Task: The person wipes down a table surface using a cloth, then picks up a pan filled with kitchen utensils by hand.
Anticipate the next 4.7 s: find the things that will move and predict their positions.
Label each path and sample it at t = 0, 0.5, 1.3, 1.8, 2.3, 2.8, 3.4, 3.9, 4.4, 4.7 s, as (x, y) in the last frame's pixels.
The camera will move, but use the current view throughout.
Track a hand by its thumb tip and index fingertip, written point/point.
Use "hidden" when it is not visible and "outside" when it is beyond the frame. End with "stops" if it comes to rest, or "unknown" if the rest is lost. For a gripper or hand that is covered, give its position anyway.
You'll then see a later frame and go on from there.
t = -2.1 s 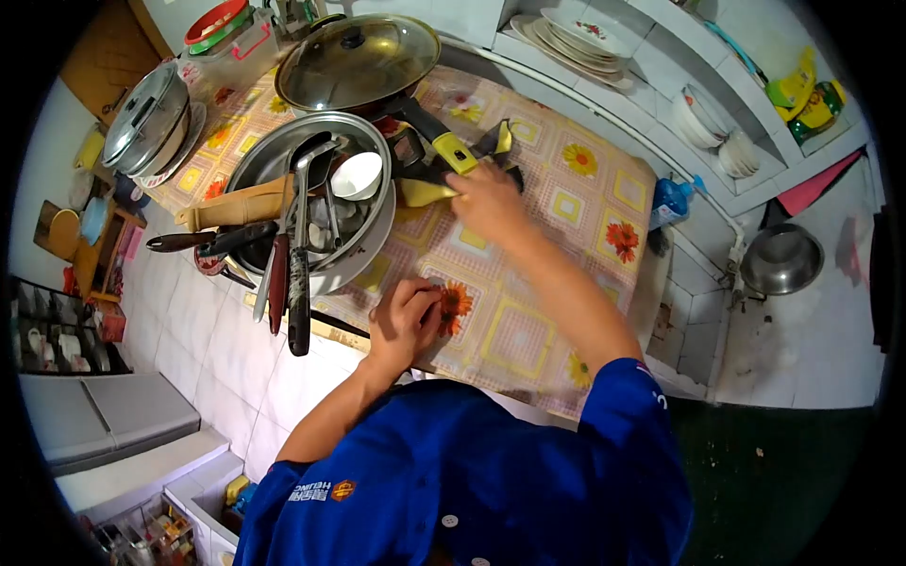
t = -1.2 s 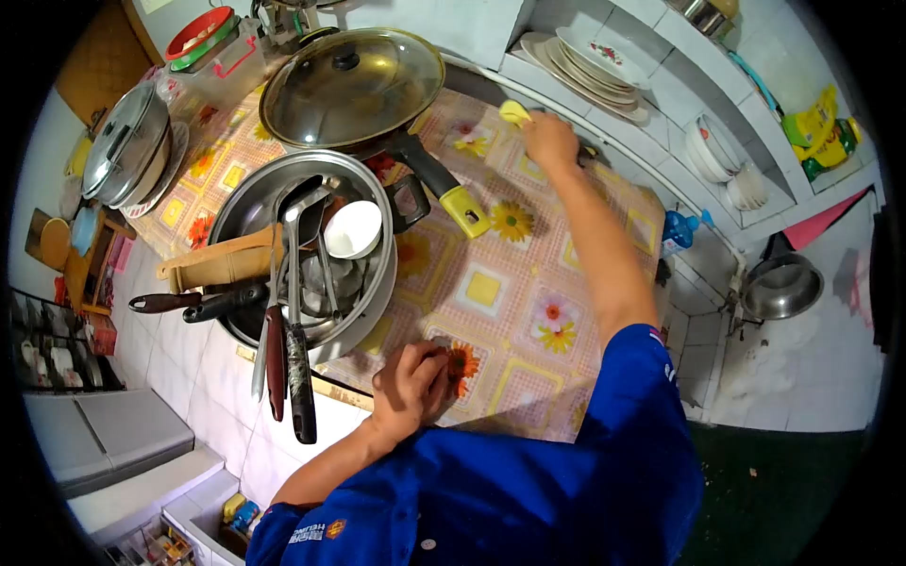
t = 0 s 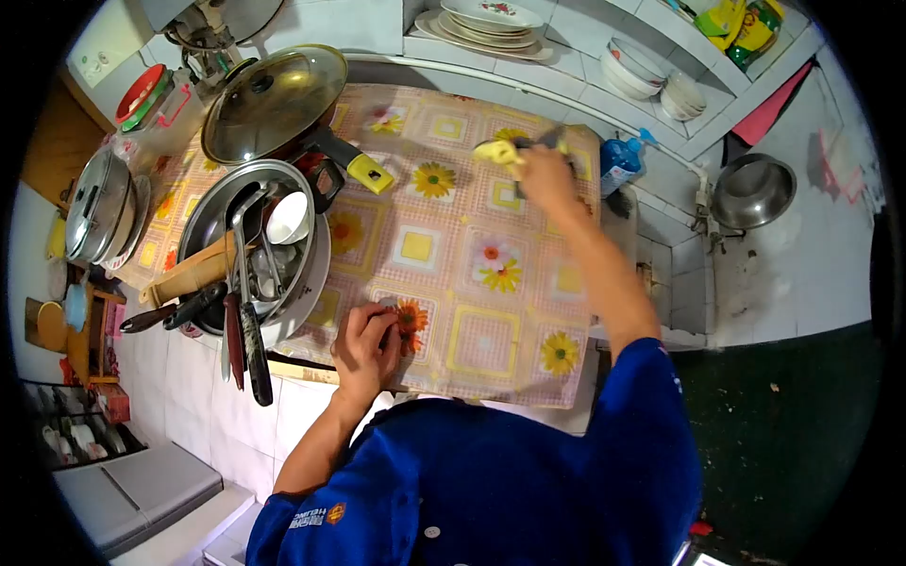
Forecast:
yellow and gray cleaning cloth: (521, 150) (495, 189) (405, 118) (410, 104) (544, 121) (446, 131) (486, 202) (516, 255) (458, 322) (544, 267)
right hand: (510, 168)/(513, 160) (521, 164)/(540, 139) (410, 125)/(411, 113) (413, 113)/(419, 105) (523, 123)/(533, 124) (456, 157)/(446, 138) (511, 222)/(495, 206) (550, 278)/(534, 259) (497, 329)/(480, 319) (548, 292)/(536, 271)

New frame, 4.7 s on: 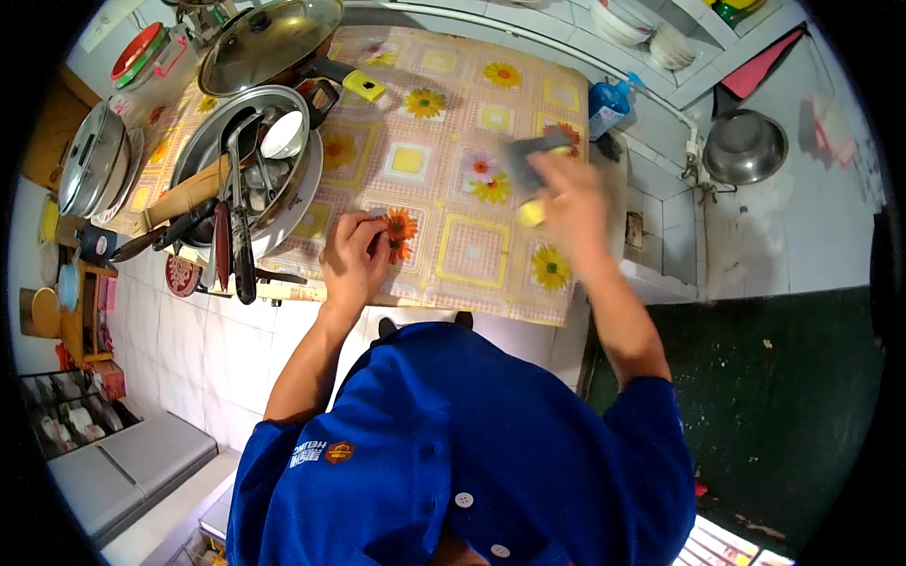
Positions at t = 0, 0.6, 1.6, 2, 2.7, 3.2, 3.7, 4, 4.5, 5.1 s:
yellow and gray cleaning cloth: (532, 170) (446, 188) (356, 265) (585, 275) (614, 243) (589, 226) (589, 225) (552, 263) (541, 217) (527, 113)
left hand: (382, 235)/(380, 226) (371, 252)/(372, 241) (323, 284)/(328, 278) (332, 277)/(338, 273) (450, 283)/(447, 264) (451, 287)/(447, 261) (511, 324)/(521, 297) (530, 322)/(527, 299) (531, 253)/(523, 231) (528, 252)/(521, 222)
right hand: (537, 196)/(525, 173) (460, 206)/(458, 171) (388, 303)/(368, 280) (588, 292)/(591, 271) (604, 255)/(608, 242) (592, 238)/(597, 220) (593, 236)/(591, 216) (572, 278)/(568, 261) (559, 240)/(558, 218) (554, 113)/(543, 105)

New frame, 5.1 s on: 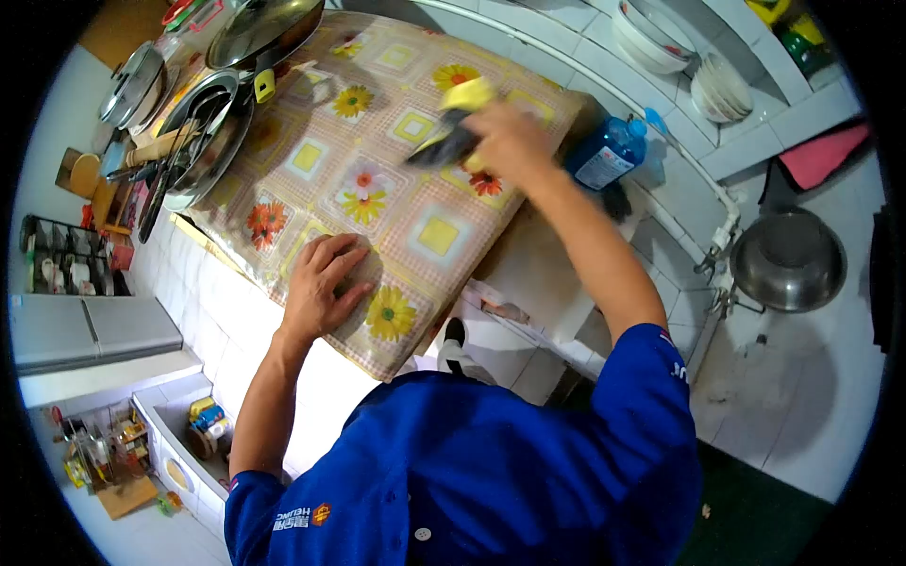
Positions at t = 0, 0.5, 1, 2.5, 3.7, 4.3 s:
yellow and gray cleaning cloth: (453, 127) (511, 84) (489, 87) (351, 85) (444, 110) (369, 101)
left hand: (366, 286)/(362, 251) (365, 287)/(360, 251) (362, 286)/(359, 252) (361, 286)/(357, 250) (356, 288)/(345, 240) (334, 253)/(324, 221)
right hand: (491, 132)/(481, 121) (512, 99)/(514, 91) (492, 106)/(502, 101) (364, 90)/(365, 75) (463, 111)/(447, 97) (381, 104)/(368, 91)

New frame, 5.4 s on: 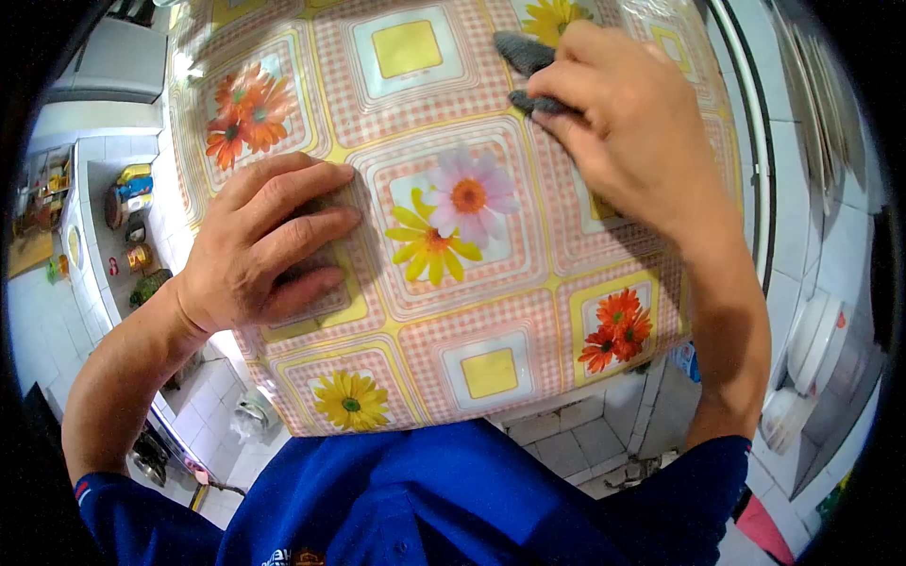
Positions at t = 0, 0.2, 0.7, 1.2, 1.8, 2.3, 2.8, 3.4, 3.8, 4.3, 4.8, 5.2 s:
yellow and gray cleaning cloth: (535, 68) (547, 39) (526, 59) (532, 59) (506, 72) (517, 61) (573, 31) (491, 68) (706, 83) (717, 185) (718, 254) (688, 290)
right hand: (555, 99)/(555, 84) (562, 72)/(571, 71) (549, 81)/(552, 62) (556, 90)/(556, 71) (542, 91)/(545, 71) (545, 92)/(548, 77) (567, 70)/(567, 51) (545, 79)/(541, 70) (682, 57)/(688, 40) (695, 168)/(695, 152) (687, 263)/(686, 242) (690, 268)/(691, 245)

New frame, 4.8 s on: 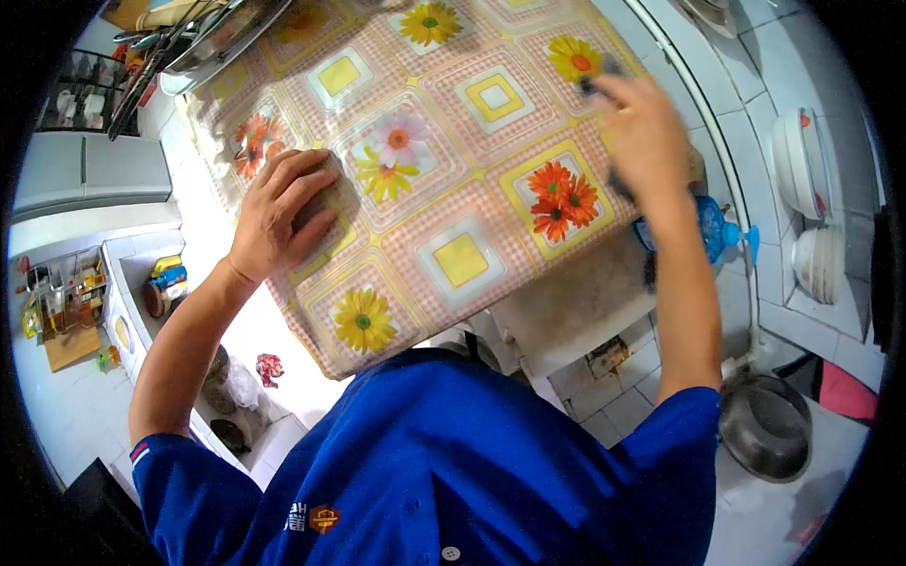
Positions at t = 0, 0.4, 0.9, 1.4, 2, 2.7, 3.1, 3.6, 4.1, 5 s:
yellow and gray cleaning cloth: (606, 102) (599, 141) (575, 172) (497, 179) (419, 251) (519, 247) (476, 263) (501, 270) (428, 238) (447, 228)
right hand: (585, 121)/(574, 107) (583, 120)/(579, 107) (558, 157)/(559, 139) (475, 152)/(487, 130) (457, 213)/(466, 185) (505, 249)/(508, 248) (498, 254)/(497, 248) (517, 242)/(521, 241) (445, 240)/(450, 237) (453, 225)/(456, 223)

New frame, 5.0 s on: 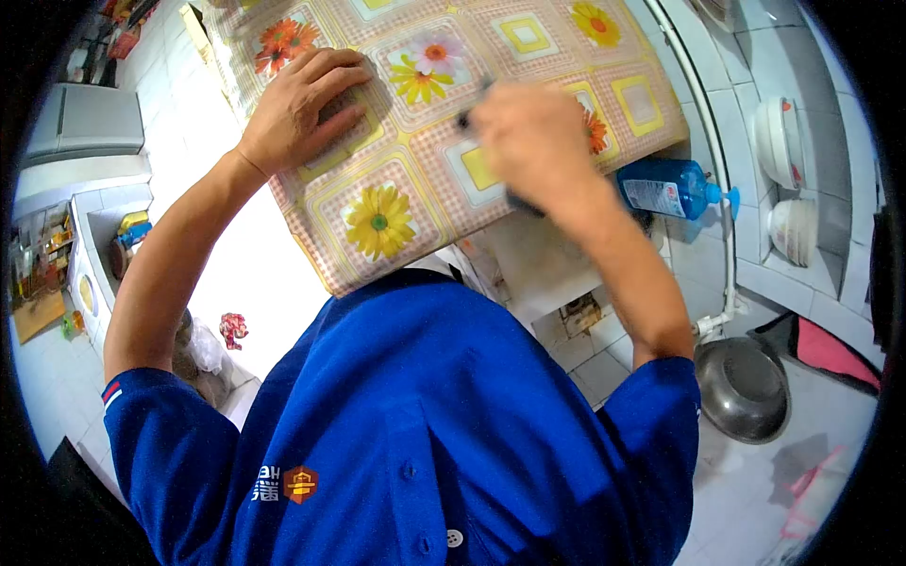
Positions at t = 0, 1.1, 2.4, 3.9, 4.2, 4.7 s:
yellow and gray cleaning cloth: (481, 130) (603, 118) (602, 115) (599, 112) stops
left hand: (356, 107)/(365, 73) (347, 106)/(362, 73) (339, 108)/(354, 72) (445, 146)/(443, 137) (469, 139)/(443, 149) (466, 135)/(443, 147)
right hand: (488, 127)/(489, 128) (590, 100)/(600, 92) stops

